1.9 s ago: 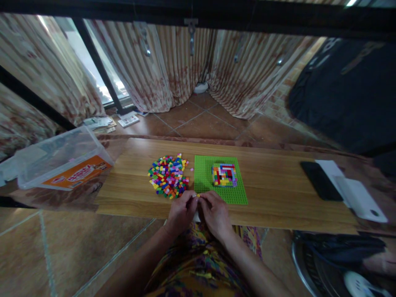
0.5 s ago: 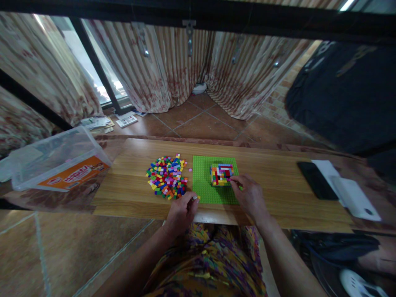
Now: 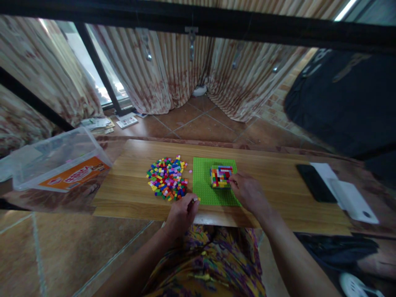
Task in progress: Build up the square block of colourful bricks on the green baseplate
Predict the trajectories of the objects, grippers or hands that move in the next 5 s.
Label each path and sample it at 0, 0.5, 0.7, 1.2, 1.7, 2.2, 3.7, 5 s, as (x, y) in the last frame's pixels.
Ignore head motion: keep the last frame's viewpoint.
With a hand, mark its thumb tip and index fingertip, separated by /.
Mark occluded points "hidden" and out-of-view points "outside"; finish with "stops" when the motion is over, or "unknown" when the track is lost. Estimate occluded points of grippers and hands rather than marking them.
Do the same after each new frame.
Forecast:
small yellow brick: (199, 200) (199, 199) (199, 200) (200, 199) (200, 200) (200, 199) (200, 199) (228, 184)
right hand: (230, 181)/(228, 184) (231, 181)/(230, 182) (233, 180)/(232, 181) (233, 179)/(232, 182) (233, 180)/(232, 182) (233, 179)/(231, 182) (201, 201)/(198, 203) (230, 184)/(229, 186)

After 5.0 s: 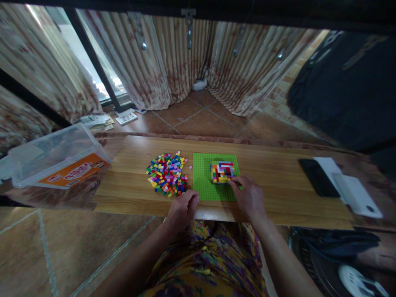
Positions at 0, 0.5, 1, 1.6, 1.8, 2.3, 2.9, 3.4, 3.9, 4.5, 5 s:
long white brick: hidden hidden hidden hidden hidden (198, 198) (200, 196) (200, 197) (234, 181) stops
right hand: (230, 180)/(230, 182) (231, 179)/(229, 180) (232, 179)/(229, 181) (230, 176)/(227, 181) (229, 177)/(227, 180) (200, 202)/(197, 196) (202, 199)/(199, 198) (204, 199)/(198, 197) (238, 184)/(236, 184) (237, 179)/(232, 177) (239, 182)/(236, 181)

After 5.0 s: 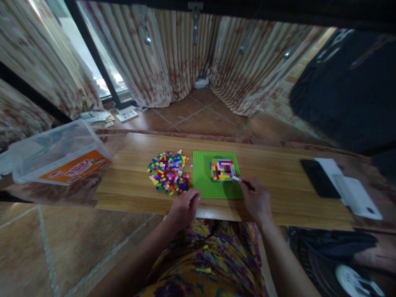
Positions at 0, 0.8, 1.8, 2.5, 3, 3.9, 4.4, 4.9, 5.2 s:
long white brick: (236, 178) (222, 177) stops
small light pink brick: (191, 166) (191, 166) (191, 166) (190, 164) (208, 177) (229, 176) stops
left hand: (198, 197)/(201, 197) (198, 198)/(201, 197) (200, 202)/(203, 201) (201, 206)/(202, 210) (201, 205)/(203, 207) stops
right hand: (241, 181)/(238, 180) (227, 178)/(225, 178) (223, 186)/(216, 180) (192, 165)/(188, 167) (212, 180)/(206, 178) (233, 178)/(230, 176) (233, 177)/(230, 177) stops

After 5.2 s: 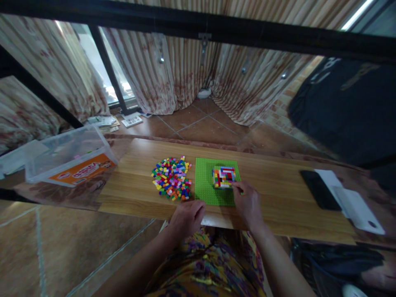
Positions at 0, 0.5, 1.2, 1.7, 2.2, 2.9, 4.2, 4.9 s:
small pale brick: hidden hidden (189, 183) (190, 184) (207, 188) (233, 185) stops
right hand: (235, 186)/(230, 187) (219, 186)/(213, 185) (191, 184)/(188, 186) (192, 185)/(190, 188) (209, 189)/(204, 191) (234, 185)/(233, 185) stops

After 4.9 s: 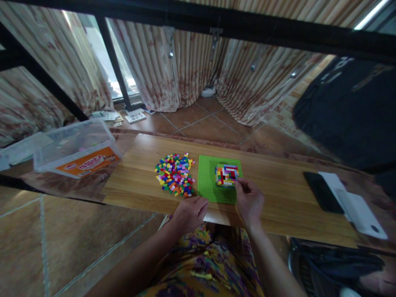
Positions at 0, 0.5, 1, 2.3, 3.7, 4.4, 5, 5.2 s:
small magenta brick: hidden (193, 180) (192, 178) (240, 182) stops
right hand: (237, 181)/(235, 180) (199, 182)/(195, 183) (194, 181)/(191, 182) (241, 184)/(238, 183) (239, 180)/(237, 182) stops

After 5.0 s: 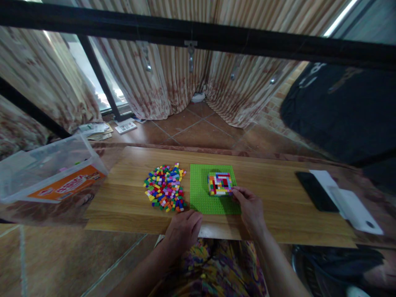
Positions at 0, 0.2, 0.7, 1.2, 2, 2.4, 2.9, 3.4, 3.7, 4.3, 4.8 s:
small orange brick: hidden (182, 209) (182, 209) (179, 210) (189, 206) (201, 212) (198, 211) (199, 213) (200, 214) stops
left hand: (199, 220)/(201, 223) (200, 219)/(202, 223) (204, 239)/(201, 241) (206, 244)/(207, 239) (205, 234)/(206, 232) (198, 218)/(200, 216) (196, 215)/(197, 219) (197, 217)/(198, 219) stops
right hand: (233, 189)/(232, 190) (233, 189)/(232, 190) (222, 195)/(219, 194) (183, 211)/(181, 214) (191, 208)/(190, 211) (204, 213)/(200, 214) (201, 213)/(197, 214) (233, 197)/(231, 199) (229, 194)/(227, 194) stops

